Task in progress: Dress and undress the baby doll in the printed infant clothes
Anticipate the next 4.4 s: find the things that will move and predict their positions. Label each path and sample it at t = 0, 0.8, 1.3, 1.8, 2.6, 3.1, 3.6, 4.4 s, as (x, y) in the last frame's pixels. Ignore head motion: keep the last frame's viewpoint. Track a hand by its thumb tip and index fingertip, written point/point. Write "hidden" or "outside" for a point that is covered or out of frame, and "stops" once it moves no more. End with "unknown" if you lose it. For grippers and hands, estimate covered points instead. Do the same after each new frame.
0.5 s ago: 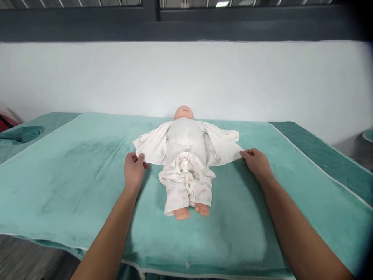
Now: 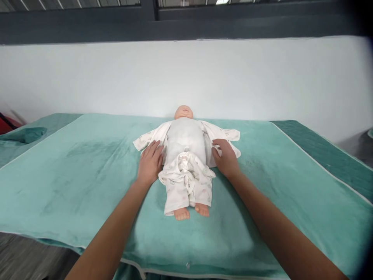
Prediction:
printed infant shirt: (216, 135) (216, 137) (219, 136) (215, 134) (209, 132) stops
left hand: (161, 154)/(163, 146) (150, 130)/(149, 133) (144, 142)/(140, 138) (168, 150)/(168, 149) (176, 154)/(176, 158) (177, 168)/(181, 174) (175, 152)/(169, 159) (168, 155)/(165, 159)
right hand: (216, 148)/(212, 144) (197, 130)/(197, 125) (202, 135)/(201, 129) (204, 147)/(199, 144) (194, 159)/(196, 162) (197, 169)/(197, 170) (192, 146)/(197, 150) (207, 151)/(209, 149)

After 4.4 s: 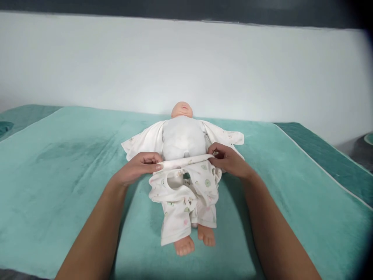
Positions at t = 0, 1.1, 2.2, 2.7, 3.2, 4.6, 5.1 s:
printed infant pants: (186, 194) (181, 190) (186, 188) (186, 181) (187, 182) (184, 180) (183, 180)
left hand: (163, 166)/(160, 170) (166, 150)/(163, 151) (164, 169)/(166, 166) (168, 160)/(165, 157) (168, 154)/(161, 153) (165, 130)/(163, 132) (168, 132)/(166, 134)
right hand: (210, 160)/(212, 158) (201, 171)/(205, 167) (203, 157)/(205, 157) (202, 155)/(202, 151) (204, 151)/(205, 148) (200, 135)/(206, 138) (196, 130)/(198, 134)

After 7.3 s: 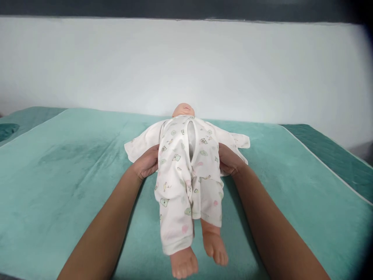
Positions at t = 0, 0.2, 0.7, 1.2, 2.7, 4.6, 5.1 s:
right hand: (203, 153)/(203, 148) (201, 153)/(201, 148) (203, 150)/(202, 143) (204, 151)/(204, 147) (203, 148)/(204, 147) (202, 140)/(199, 135) (205, 138)/(204, 141)

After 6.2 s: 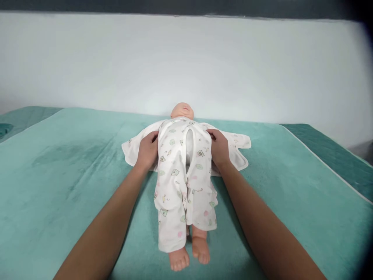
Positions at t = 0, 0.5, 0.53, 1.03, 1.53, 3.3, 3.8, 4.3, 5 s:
printed infant shirt: (234, 146) (234, 146) (234, 146) (234, 146) (234, 146) (234, 146) (225, 144) (226, 145) (236, 161)
left hand: (163, 136)/(167, 133) (171, 124)/(170, 129) (172, 125)/(169, 129) (168, 122)/(166, 125) (162, 143)/(166, 138) unknown
right hand: (206, 136)/(203, 132) (195, 127)/(198, 131) (195, 127)/(197, 131) (196, 121)/(197, 123) (205, 140)/(203, 139) unknown

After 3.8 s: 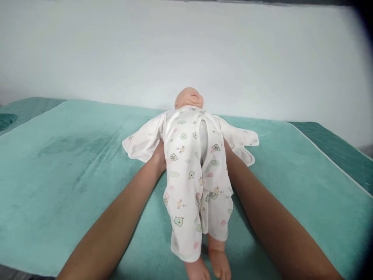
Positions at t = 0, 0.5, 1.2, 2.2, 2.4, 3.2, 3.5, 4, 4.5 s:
baby doll: (189, 99) (188, 103) (189, 107) stops
printed infant pants: (195, 173) (194, 170) (198, 183) (200, 204) (198, 185) (208, 198) (204, 193) (201, 186) (202, 192)
printed infant shirt: (236, 139) (236, 139) (245, 157) stops
left hand: (178, 132)/(182, 139) (177, 137)/(179, 138) (177, 248)/(180, 229) outside (204, 278)/(215, 263) outside/(241, 263) (237, 276)/(246, 272) (217, 269)/(235, 276) (189, 266)/(196, 251)

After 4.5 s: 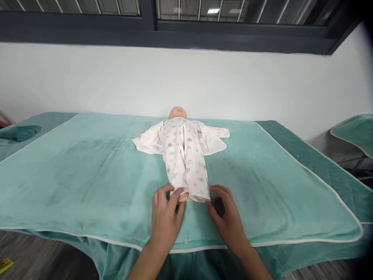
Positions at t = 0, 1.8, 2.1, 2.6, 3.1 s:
left hand: (180, 200)/(183, 189) (169, 155)/(171, 151) (165, 153)/(167, 153) (161, 157)/(161, 164) (155, 157)/(159, 160)
right hand: (210, 201)/(209, 191) (192, 152)/(189, 153) (195, 156)/(189, 156) (200, 155)/(196, 156) (210, 141)/(215, 140)

